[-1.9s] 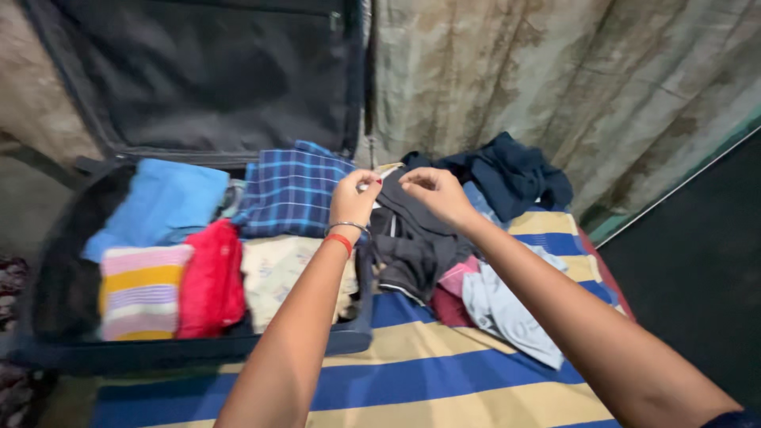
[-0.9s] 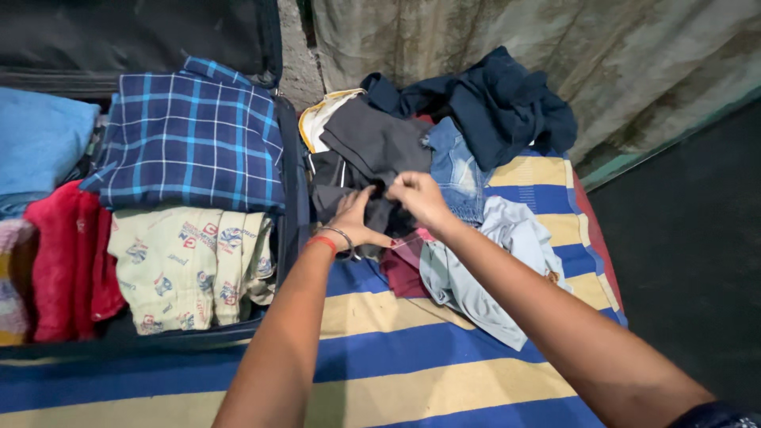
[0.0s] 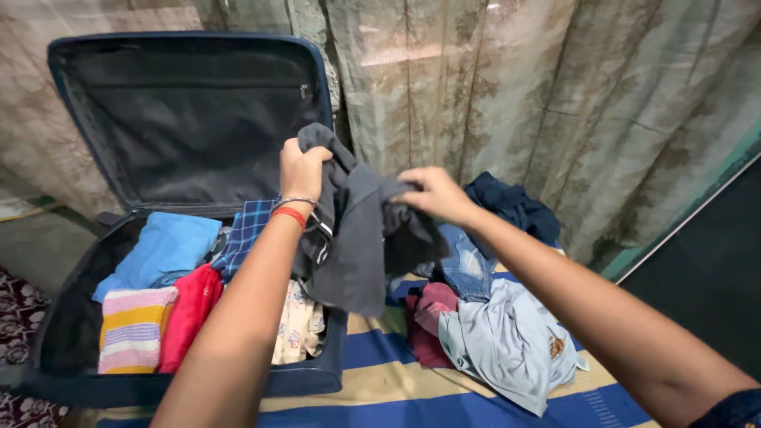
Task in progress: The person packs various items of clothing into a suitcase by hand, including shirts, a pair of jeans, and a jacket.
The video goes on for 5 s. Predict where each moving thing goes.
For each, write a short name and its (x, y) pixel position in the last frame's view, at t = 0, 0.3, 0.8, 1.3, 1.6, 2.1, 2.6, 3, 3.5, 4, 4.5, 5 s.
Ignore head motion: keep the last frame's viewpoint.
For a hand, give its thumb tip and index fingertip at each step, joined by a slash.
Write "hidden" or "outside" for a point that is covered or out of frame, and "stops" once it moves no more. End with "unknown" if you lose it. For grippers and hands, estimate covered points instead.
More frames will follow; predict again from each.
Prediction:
dark grey polo shirt: (363, 226) (387, 230) (396, 223) (386, 222) (383, 228) (410, 245) (369, 243) (349, 246) (383, 258) (416, 244) (392, 211) (394, 209)
left hand: (326, 151)/(316, 145) (299, 144)/(289, 143) (285, 142)/(294, 142) (339, 125)/(349, 132) (322, 120)/(332, 131) (385, 201)/(331, 152) (328, 159)/(334, 141) (295, 155)/(298, 137) (346, 242)/(337, 205) (393, 202)/(389, 194) (348, 116)/(344, 99) (301, 131)/(299, 117)
right hand: (393, 200)/(394, 191) (422, 155)/(415, 173) (494, 159)/(488, 163) (381, 228)/(388, 190) (419, 192)/(409, 187) (408, 149)/(414, 135) (368, 228)/(380, 159) (399, 229)/(389, 219) (418, 146)/(406, 150) (445, 125)/(432, 124) (423, 257)/(407, 221) (453, 142)/(436, 143)

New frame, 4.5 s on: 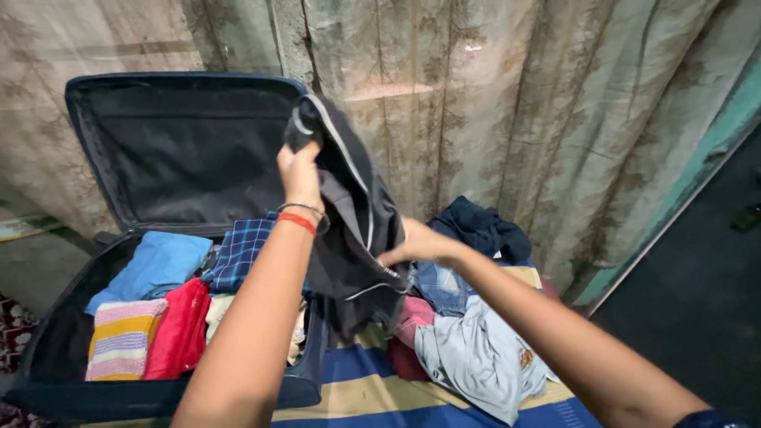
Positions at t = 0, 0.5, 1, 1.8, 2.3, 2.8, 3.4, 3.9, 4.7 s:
dark grey polo shirt: (351, 220) (354, 219) (372, 285) (382, 277) (376, 275) (374, 277) (380, 280) (391, 298) (376, 278)
left hand: (316, 141)/(314, 127) (276, 152)/(275, 141) (329, 169)/(331, 167) (332, 179)/(329, 184) (300, 166)/(305, 169) (297, 191)/(281, 201) (304, 192)/(312, 202) (368, 184)/(372, 198) (356, 161)/(368, 167)
right hand: (382, 263)/(371, 231) (409, 164)/(396, 164) (411, 223)/(405, 195) (404, 179)/(405, 183) (423, 247)/(401, 233) (427, 188)/(440, 196) (446, 184)/(439, 196) (368, 210)/(364, 200) (380, 199)/(375, 189)

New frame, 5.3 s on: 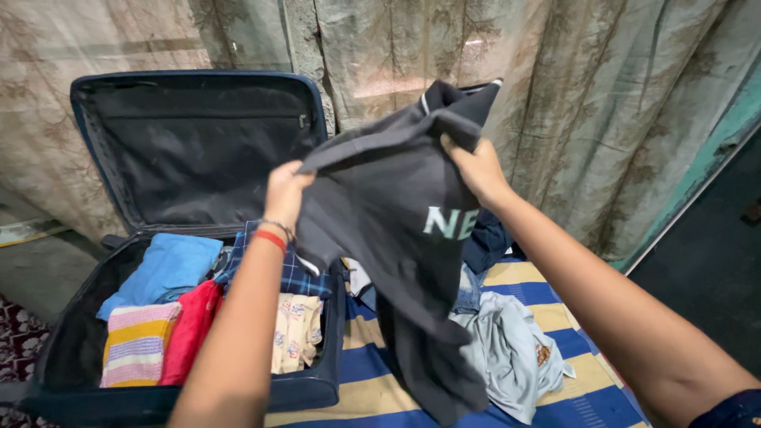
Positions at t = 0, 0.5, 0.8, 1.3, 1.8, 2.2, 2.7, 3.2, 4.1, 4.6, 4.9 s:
dark grey polo shirt: (402, 232) (370, 256) (379, 216) (377, 242) (379, 255) (372, 251) (353, 210) (355, 230) (376, 246) (380, 238) (369, 224)
left hand: (317, 171)/(319, 173) (299, 166)/(283, 152) (292, 129)/(279, 136) (296, 150)/(308, 159) (353, 173)/(372, 187) (344, 172)/(359, 172) (277, 137)/(307, 125) (255, 154)/(309, 145) (349, 203)/(355, 196) (337, 183)/(337, 179) (308, 163)/(317, 163)
right hand: (442, 139)/(440, 133) (422, 211)/(415, 188) (427, 141)/(435, 118) (440, 164)/(427, 167) (372, 151)/(368, 155) (357, 153)/(346, 154) (402, 199)/(405, 182) (395, 189)/(406, 174) (394, 195)/(387, 179) (410, 171)/(412, 167) (404, 181)/(418, 140)

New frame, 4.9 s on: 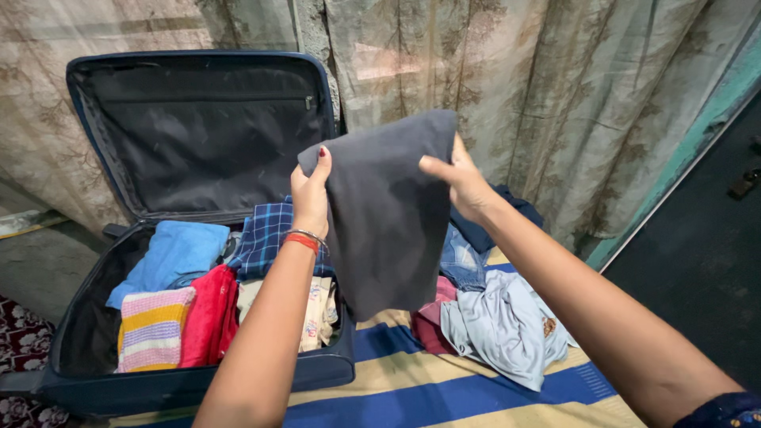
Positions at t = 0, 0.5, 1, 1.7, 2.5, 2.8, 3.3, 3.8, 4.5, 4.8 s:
dark grey polo shirt: (386, 208) (401, 221) (386, 219) (383, 249) (400, 206) (409, 216) (393, 199) (308, 206) (180, 247) (181, 253)
left hand: (324, 148)/(331, 149) (329, 177)/(309, 175) (359, 188)/(368, 189) (351, 181)/(362, 189) (386, 184)/(373, 167) (405, 202)/(378, 164) (374, 182)/(350, 148) (257, 177)/(247, 152) (110, 229)/(86, 205) (154, 239)/(141, 216)
right hand: (423, 163)/(432, 123) (411, 168)/(437, 119) (431, 143)/(442, 129) (416, 189)/(409, 186) (436, 194)/(439, 159) (453, 189)/(449, 160) (419, 200)/(469, 150) (319, 197)/(328, 185) (196, 230)/(211, 219) (163, 224)/(171, 201)

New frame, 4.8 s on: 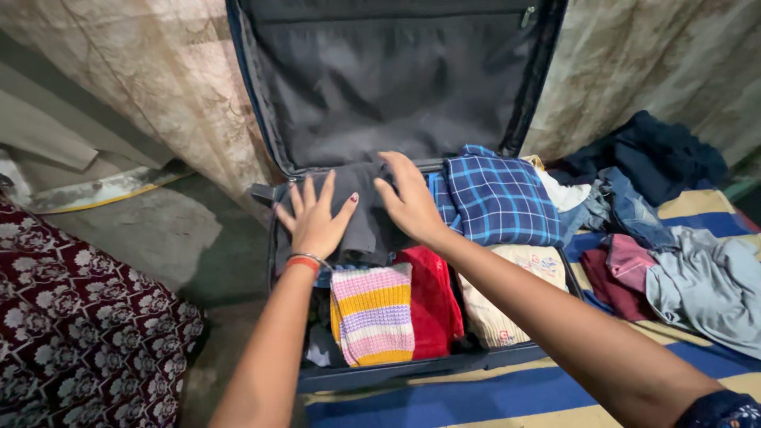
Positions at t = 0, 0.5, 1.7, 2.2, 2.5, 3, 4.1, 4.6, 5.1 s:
dark grey polo shirt: (351, 214) (336, 223) (338, 220) (333, 214) stops
light blue-grey T-shirt: (711, 285) (711, 285) (711, 285) (711, 285) (711, 285) (711, 285) (663, 303) (667, 299) (691, 253)
pink and maroon plaid garment: (618, 276) (618, 276) (618, 276) (618, 276) (618, 276) (618, 276) (655, 224) outside outside
left hand: (354, 203)/(330, 174) (366, 208)/(347, 178) (369, 207)/(349, 180) (442, 172)/(428, 167) (578, 165)/(565, 156) (634, 245)/(617, 237) (579, 246)/(561, 250) (626, 291)/(590, 269) (618, 201)/(617, 201)
right hand: (381, 186)/(384, 157) (366, 206)/(366, 184) (375, 209)/(378, 188) (472, 188)/(472, 176) (605, 183)/(595, 176) (685, 253)/(671, 247) (659, 246)/(647, 228) (688, 246)/(687, 241) (746, 178)/(753, 153)

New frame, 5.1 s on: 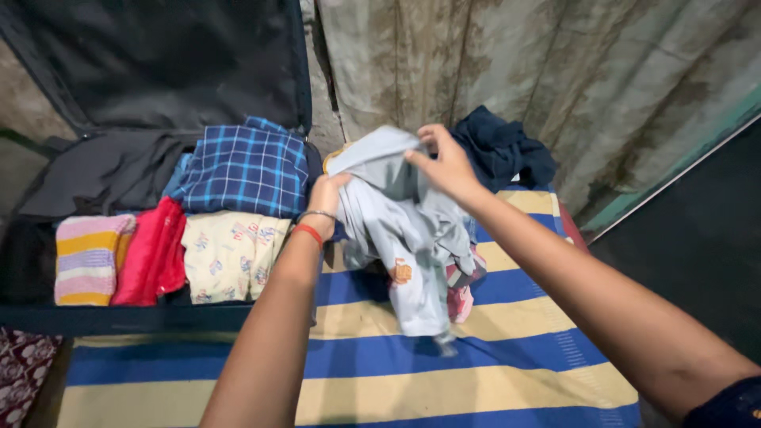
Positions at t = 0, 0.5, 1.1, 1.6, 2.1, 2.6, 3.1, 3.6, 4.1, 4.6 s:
light blue-grey T-shirt: (398, 226) (384, 192) (421, 172) (390, 193) (401, 198) (377, 190) (334, 196) (367, 189) (356, 196) (401, 164)
left hand: (347, 177)/(356, 177) (328, 69)/(338, 56) (382, 167)/(384, 155) (385, 99)/(386, 90) (387, 130)/(388, 132) (286, 82)/(299, 79) (309, 62)/(323, 67) (326, 178)/(322, 170) (335, 67)/(339, 57) (338, 143)/(344, 143)
right hand: (407, 154)/(420, 132) (407, 185)/(394, 176) (455, 68)/(442, 57) (409, 157)/(403, 97) (417, 149)/(404, 132) (440, 175)/(456, 156) (357, 201)/(350, 189) (433, 58)/(417, 74) (377, 184)/(376, 169) (524, 29)/(503, 18)

